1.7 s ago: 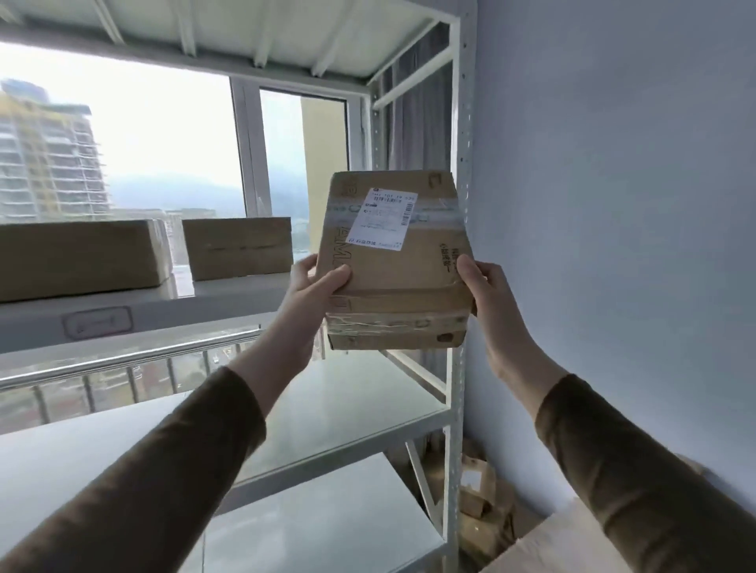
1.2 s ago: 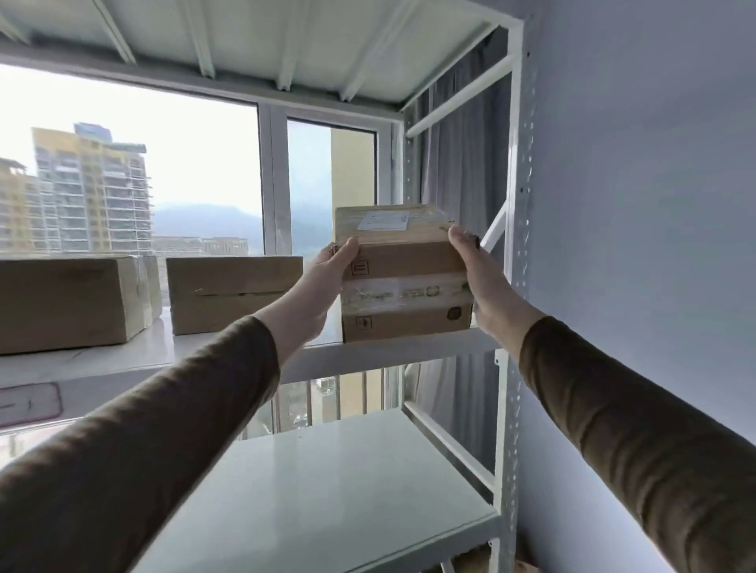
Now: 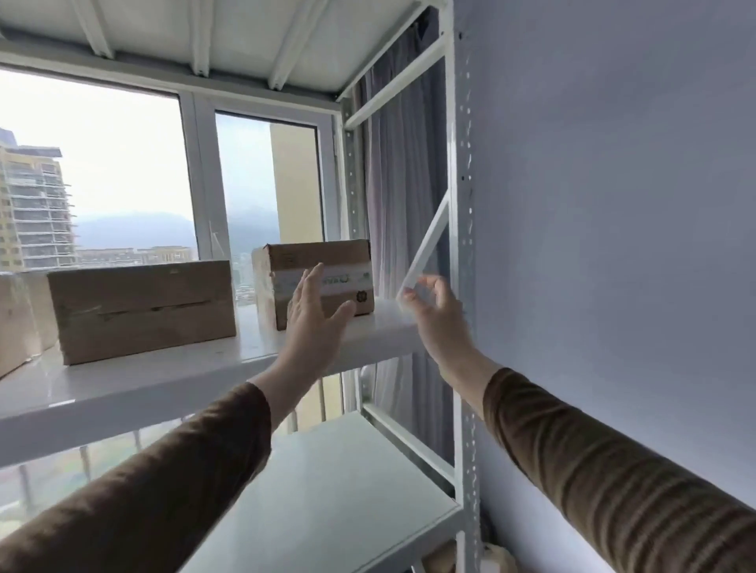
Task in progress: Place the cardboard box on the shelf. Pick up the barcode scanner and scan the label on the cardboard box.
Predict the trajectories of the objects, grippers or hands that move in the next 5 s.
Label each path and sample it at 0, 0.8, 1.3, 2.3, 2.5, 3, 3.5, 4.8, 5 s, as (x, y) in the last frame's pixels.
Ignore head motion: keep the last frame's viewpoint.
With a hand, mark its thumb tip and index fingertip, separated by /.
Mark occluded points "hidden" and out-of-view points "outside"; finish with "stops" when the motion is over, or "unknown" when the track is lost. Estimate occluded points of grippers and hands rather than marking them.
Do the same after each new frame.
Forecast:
left hand: (352, 299)/(320, 261) outside unknown

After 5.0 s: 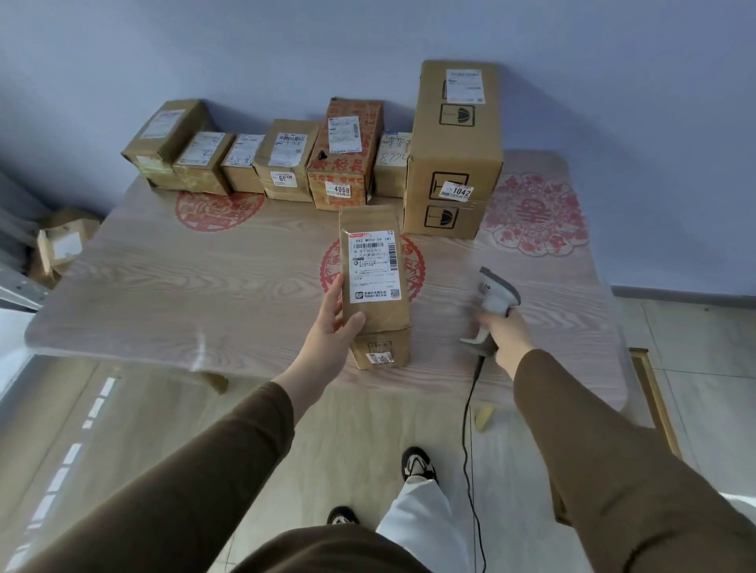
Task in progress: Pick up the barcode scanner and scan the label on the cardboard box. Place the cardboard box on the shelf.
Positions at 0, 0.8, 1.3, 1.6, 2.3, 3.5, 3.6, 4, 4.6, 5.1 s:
white and gray barcode scanner: (494, 305) (402, 269) (410, 270) (473, 275) (525, 304) hidden hidden hidden hidden hidden
left hand: (360, 315)/(341, 273) (361, 313)/(340, 274) (361, 312)/(341, 272) (361, 313)/(342, 271) (357, 313)/(344, 289) unknown
right hand: (477, 316)/(485, 309) (392, 276)/(406, 267) (395, 276)/(412, 266) (462, 278)/(469, 275) (486, 310)/(500, 303) unknown

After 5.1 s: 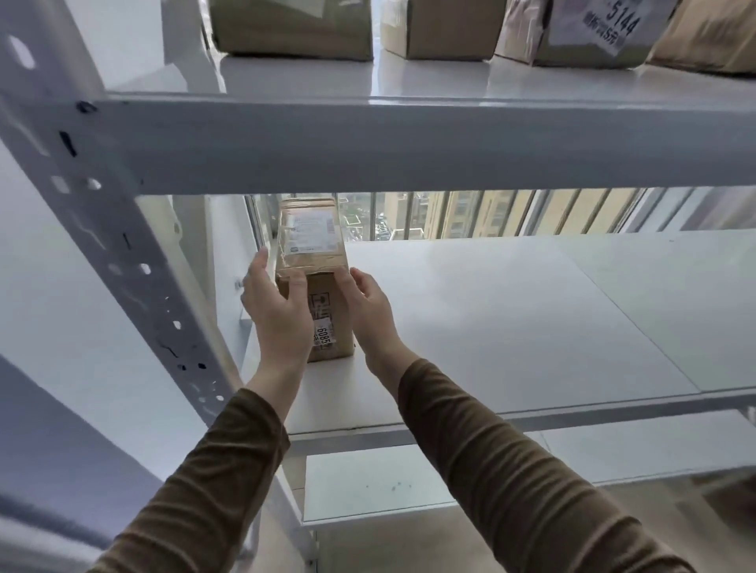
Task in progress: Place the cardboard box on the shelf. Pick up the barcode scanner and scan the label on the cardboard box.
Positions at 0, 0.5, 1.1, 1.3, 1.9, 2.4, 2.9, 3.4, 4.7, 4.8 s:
narrow cardboard box with white label: (315, 279) (338, 289) hidden hidden hidden hidden hidden hidden hidden hidden
left hand: (294, 264)/(268, 249) (530, 339)/(513, 305) outside outside outside unknown
right hand: (334, 264)/(339, 270) (588, 340)/(590, 334) outside outside unknown

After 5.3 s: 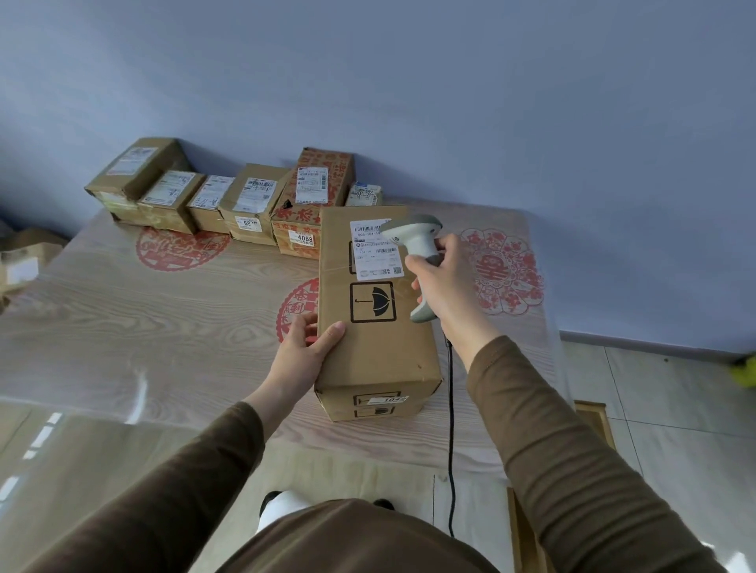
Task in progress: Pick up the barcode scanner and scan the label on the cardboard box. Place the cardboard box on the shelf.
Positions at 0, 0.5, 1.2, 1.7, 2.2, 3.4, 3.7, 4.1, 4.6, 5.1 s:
large cardboard box with umbrella symbols: (374, 311) (375, 311) (374, 310) (373, 310) (369, 310) (215, 339) outside outside hidden hidden
white and gray barcode scanner: (419, 250) (415, 241) (415, 241) (492, 286) (494, 362) stops
left hand: (340, 319)/(325, 314) (341, 318)/(326, 315) (340, 319)/(326, 314) (340, 319)/(325, 315) (340, 319)/(325, 317) (128, 416)/(122, 382) outside unknown
right hand: (412, 256)/(427, 247) (406, 247)/(422, 240) (408, 246)/(425, 239) (481, 284)/(491, 281) (489, 373)/(485, 378) (219, 374)/(240, 336) outside unknown

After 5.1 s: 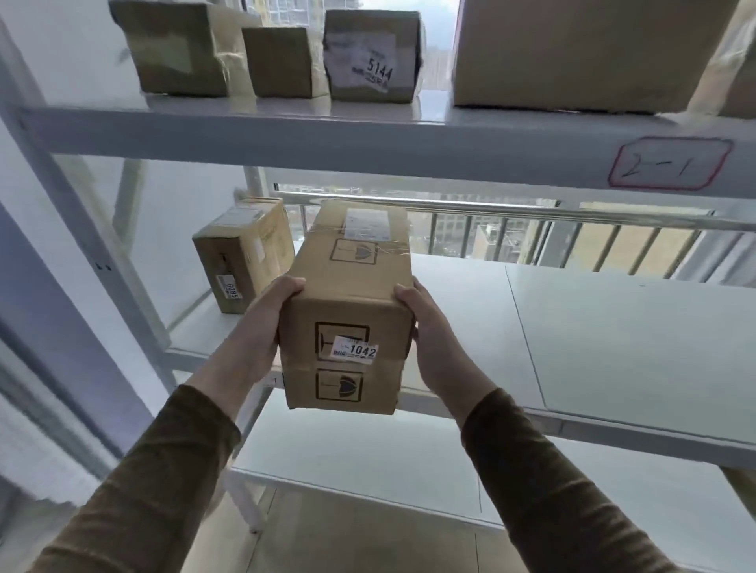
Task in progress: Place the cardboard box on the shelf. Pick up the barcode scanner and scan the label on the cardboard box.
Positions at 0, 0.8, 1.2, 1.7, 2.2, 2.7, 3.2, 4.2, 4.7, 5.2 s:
large cardboard box with umbrella symbols: (350, 305) (329, 271) (331, 282) (331, 282) hidden hidden hidden hidden hidden hidden
left hand: (306, 280)/(312, 281) (271, 223)/(271, 217) (313, 233)/(313, 206) (538, 398)/(552, 379) unknown
right hand: (394, 291)/(383, 280) (325, 228)/(345, 232) (370, 248)/(393, 245) (627, 442)/(637, 432) unknown

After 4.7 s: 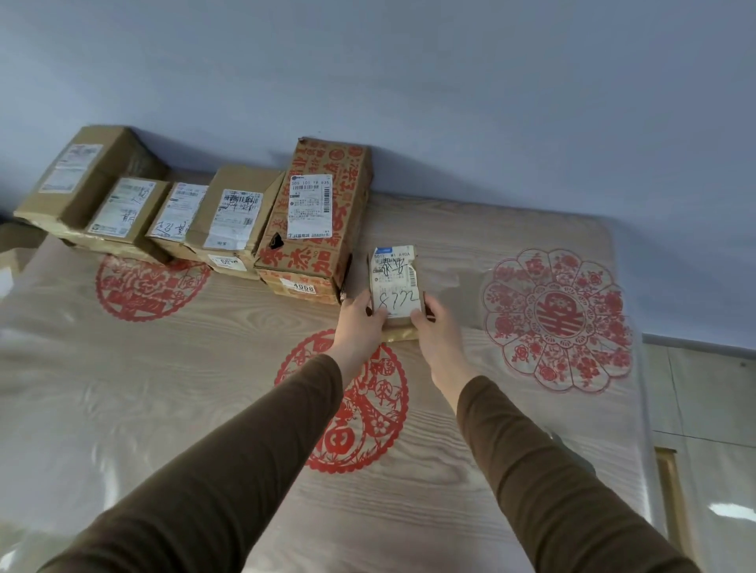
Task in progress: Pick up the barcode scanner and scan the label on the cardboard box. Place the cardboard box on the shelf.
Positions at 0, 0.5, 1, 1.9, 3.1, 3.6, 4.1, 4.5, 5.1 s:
small box with handwritten 8772: (396, 289) (388, 450) (386, 509) (391, 501) (388, 500) (391, 501) (391, 503) (353, 515) outside
white and gray barcode scanner: (558, 492) (558, 492) (558, 492) (459, 571) outside (553, 534) (568, 551) (560, 566) hidden
left hand: (382, 307)/(385, 292) (372, 478)/(361, 430) (370, 551)/(355, 497) (384, 549)/(365, 511) (380, 548)/(362, 510) (382, 551)/(364, 511) (380, 551)/(359, 509) (342, 569)/(327, 515) outside
right hand: (416, 311)/(408, 293) (410, 483)/(404, 464) (431, 555)/(430, 517) (448, 564)/(460, 542) outside/(446, 569) (541, 515)/(542, 521) (503, 535)/(510, 518) (383, 546)/(375, 514) outside

